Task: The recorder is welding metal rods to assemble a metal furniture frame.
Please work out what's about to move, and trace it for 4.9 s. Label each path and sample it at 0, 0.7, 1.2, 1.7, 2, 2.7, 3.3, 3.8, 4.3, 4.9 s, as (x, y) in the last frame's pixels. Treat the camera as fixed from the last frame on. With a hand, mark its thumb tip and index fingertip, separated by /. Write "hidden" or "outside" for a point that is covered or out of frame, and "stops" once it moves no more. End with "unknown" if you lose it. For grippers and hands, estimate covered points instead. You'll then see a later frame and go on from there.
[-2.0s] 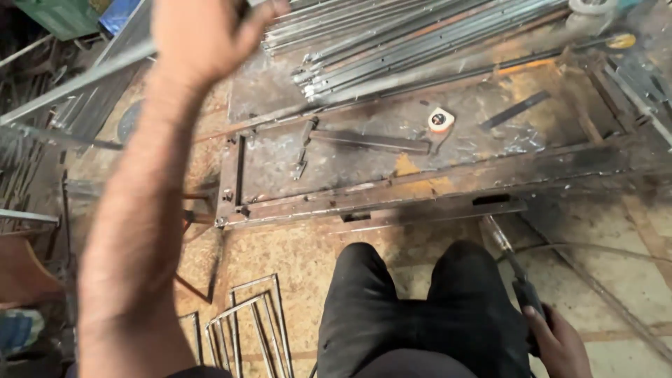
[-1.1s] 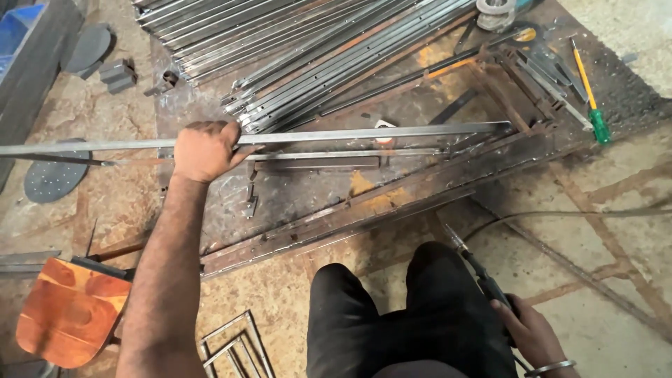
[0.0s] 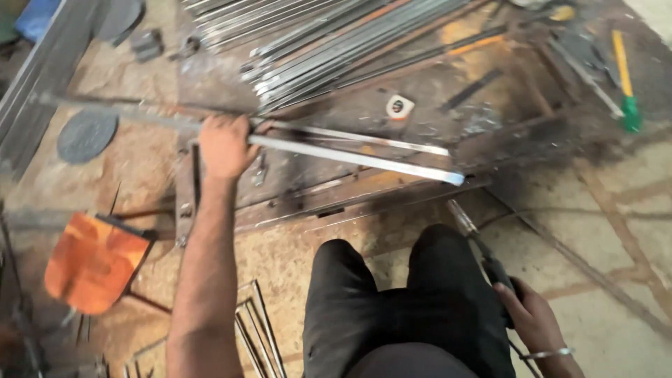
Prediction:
rectangular metal frame: (252, 132) (240, 121) (237, 128) (254, 153) (258, 149) (252, 141) (263, 146) stops
MIG welding torch: (491, 265) (485, 262) (502, 257) (501, 264) (493, 266) (497, 265) (503, 273) (496, 272) stops
left hand: (270, 133)/(247, 133) (252, 108)/(225, 98) (249, 106)/(214, 99) (248, 150)/(227, 158) (250, 157)/(228, 164) (284, 140)/(250, 152) (277, 158)/(249, 170) stops
right hand: (499, 285)/(501, 290) (490, 281)/(494, 283) (509, 278)/(509, 283) (509, 285)/(506, 296) (500, 286)/(498, 293) (507, 297)/(506, 291) (523, 309)/(511, 312) (518, 307)/(503, 306) (521, 311)/(500, 296) (519, 309)/(502, 297)

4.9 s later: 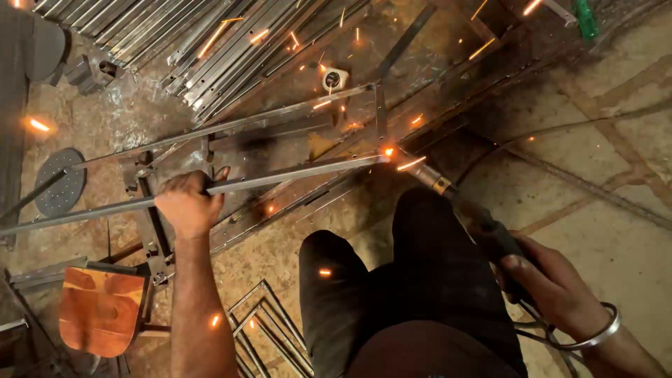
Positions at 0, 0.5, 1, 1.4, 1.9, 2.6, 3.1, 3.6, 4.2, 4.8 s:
rectangular metal frame: (208, 161) (206, 162) (205, 160) (206, 160) (206, 159) (205, 159) (205, 157) (152, 155) (203, 119) (227, 128)
MIG welding torch: (479, 220) (475, 220) (475, 221) (473, 221) (472, 221) (472, 221) (486, 211) (505, 205) (517, 189) (508, 191)
left hand: (226, 168)/(204, 190) (225, 169)/(200, 189) (223, 167)/(198, 186) (223, 165)/(199, 185) (222, 164)/(198, 185) (219, 164)/(198, 184) (223, 164)/(199, 189) (170, 147)/(154, 148) (212, 67)/(212, 64) (262, 79)/(249, 64)
right hand: (506, 256)/(490, 245) (503, 258)/(484, 241) (503, 257)/(490, 248) (504, 261)/(486, 245) (504, 260)/(481, 242) (499, 258)/(482, 249) (507, 252)/(490, 240) (523, 238)/(514, 243) (533, 223)/(522, 222) (523, 224)/(515, 230)

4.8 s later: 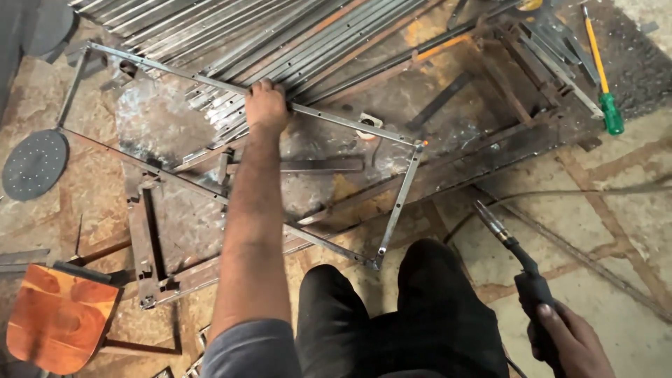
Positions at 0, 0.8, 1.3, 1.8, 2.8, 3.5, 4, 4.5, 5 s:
rectangular metal frame: (244, 152) (251, 159) (238, 138) (239, 140) stops
MIG welding torch: (527, 270) (523, 267) (505, 273) (495, 266) stops
left hand: (291, 110)/(280, 93) (290, 217)/(261, 201) (265, 181)/(243, 179) (244, 171)/(232, 160) (245, 180)/(239, 168) (247, 180)/(239, 168) (244, 180)/(239, 162) stops
right hand: (543, 308)/(530, 310) (536, 305)/(526, 304) (526, 315)/(516, 310) (518, 317)/(507, 299) (515, 311)/(502, 292) (517, 312)/(503, 290) (521, 315)/(501, 294) (515, 309)/(502, 296) (518, 314)/(502, 294)

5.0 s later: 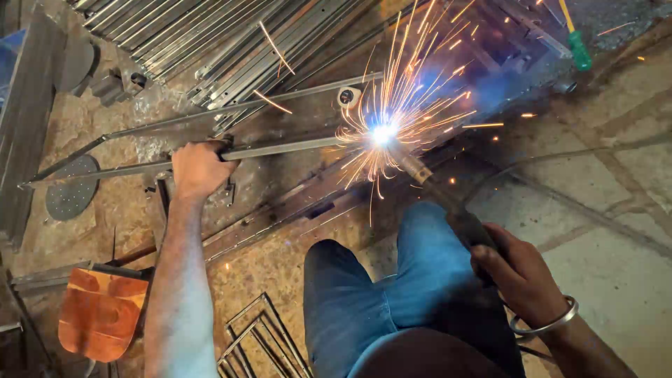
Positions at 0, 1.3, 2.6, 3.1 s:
rectangular metal frame: (229, 130) (230, 131) (249, 158) (231, 154)
MIG welding torch: (455, 209) (467, 210) (498, 207) (500, 211)
left hand: (237, 156)/(231, 145) (246, 157)/(236, 154) (220, 182)/(200, 193) (155, 195)/(179, 183)
right hand: (477, 247)/(469, 236) (486, 247)/(480, 241) (510, 237)/(515, 244) (517, 239)/(516, 249)

